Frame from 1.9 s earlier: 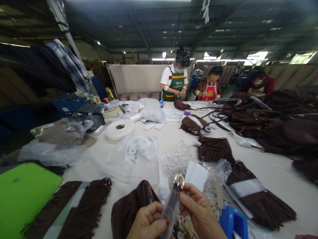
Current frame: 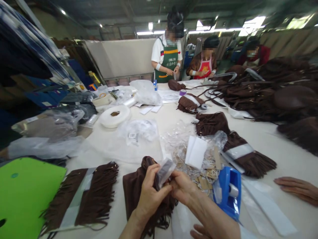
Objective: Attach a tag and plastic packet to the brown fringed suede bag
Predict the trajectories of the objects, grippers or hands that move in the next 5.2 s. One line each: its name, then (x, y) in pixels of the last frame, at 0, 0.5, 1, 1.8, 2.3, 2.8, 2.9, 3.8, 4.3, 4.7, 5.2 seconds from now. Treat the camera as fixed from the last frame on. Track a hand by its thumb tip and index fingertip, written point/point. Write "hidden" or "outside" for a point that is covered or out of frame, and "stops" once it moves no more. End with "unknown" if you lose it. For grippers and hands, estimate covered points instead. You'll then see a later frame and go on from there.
plastic-wrapped strap with buckle: (165, 172) (164, 173) (164, 170) (159, 177) (157, 181) (165, 180) (161, 180) (154, 178) (157, 172) stops
left hand: (171, 184)/(167, 171) (166, 183)/(163, 171) (167, 180)/(163, 166) (162, 179)/(158, 181) unknown
right hand: (166, 170)/(167, 173) (165, 169)/(165, 169) (164, 165)/(164, 168) (157, 175)/(156, 178) (158, 179)/(158, 184) (161, 180)/(158, 182) (161, 180)/(159, 182) (159, 178)/(157, 170) (162, 172)/(159, 171) (163, 168)/(160, 168) (165, 170)/(158, 162)

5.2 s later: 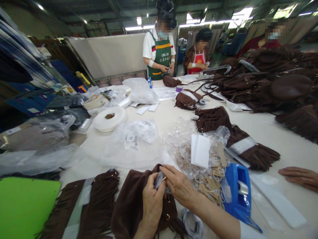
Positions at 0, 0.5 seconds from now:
right hand: (169, 177)/(159, 168) (169, 177)/(165, 175)

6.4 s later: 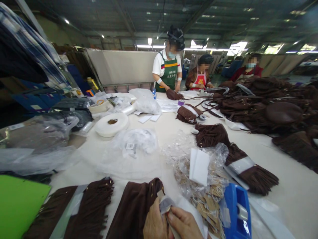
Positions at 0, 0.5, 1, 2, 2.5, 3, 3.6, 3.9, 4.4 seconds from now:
small white paper tag: hidden hidden hidden hidden hidden (172, 225) (169, 206) (168, 206) (168, 203)
left hand: (162, 210)/(157, 199) (162, 218)/(161, 196) (162, 214)/(148, 194) (168, 218)/(169, 214) (169, 217)/(166, 212) (166, 216)/(168, 206) (167, 215)/(169, 203) (167, 215)/(170, 206) (169, 206)/(170, 205)
right hand: (168, 212)/(164, 225) (164, 214)/(161, 226) (165, 213)/(161, 223) (169, 211)/(169, 219) (170, 209)/(170, 221) unknown

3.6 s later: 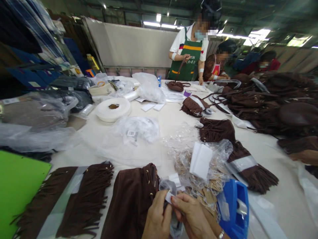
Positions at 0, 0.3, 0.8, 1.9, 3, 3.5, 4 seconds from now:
plastic-wrapped strap with buckle: (167, 191) (168, 193) (167, 191) (169, 194) hidden hidden (176, 203)
small white paper tag: (169, 197) (169, 197) (169, 194) (176, 204) hidden hidden (180, 209)
left hand: (167, 205)/(170, 194) (168, 206)/(170, 197) (170, 198)/(171, 196) (168, 209)/(172, 199) unknown
right hand: (172, 198)/(174, 206) (173, 199)/(175, 208) (173, 197)/(173, 208) (179, 214)/(175, 213) (255, 233)/outside outside (199, 221)/(193, 226)

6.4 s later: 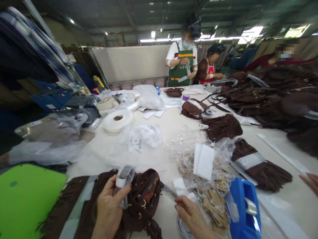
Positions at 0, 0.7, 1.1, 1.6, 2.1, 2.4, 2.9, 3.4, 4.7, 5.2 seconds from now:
brown fringed suede bag: (142, 202) (128, 231) (128, 212) (132, 206) (131, 208) (133, 209) (127, 210) (133, 214) (148, 190) (145, 195)
plastic-wrapped strap with buckle: (125, 183) (82, 226) (92, 192) (97, 177) (103, 175) stops
coiled plastic-wrapped strap: (185, 227) hidden hidden hidden hidden hidden (186, 210) stops
small white paper tag: (120, 182) (62, 233) (85, 194) (94, 178) hidden hidden hidden hidden hidden hidden
left hand: (130, 185)/(121, 176) (84, 234)/(71, 218) unknown
right hand: (175, 204)/(173, 205) (151, 206)/(150, 205) (155, 214)/(152, 212) (149, 176)/(152, 176) (152, 178)/(149, 180) (157, 180)/(153, 182) (128, 205)/(121, 190) (121, 197)/(122, 192) unknown

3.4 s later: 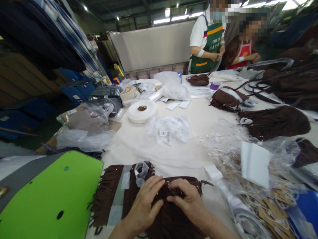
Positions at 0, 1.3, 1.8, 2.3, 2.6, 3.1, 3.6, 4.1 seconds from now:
brown fringed suede bag: (171, 209) (180, 185) (178, 190) (175, 196) (182, 203) (183, 206) (184, 210) (183, 217)

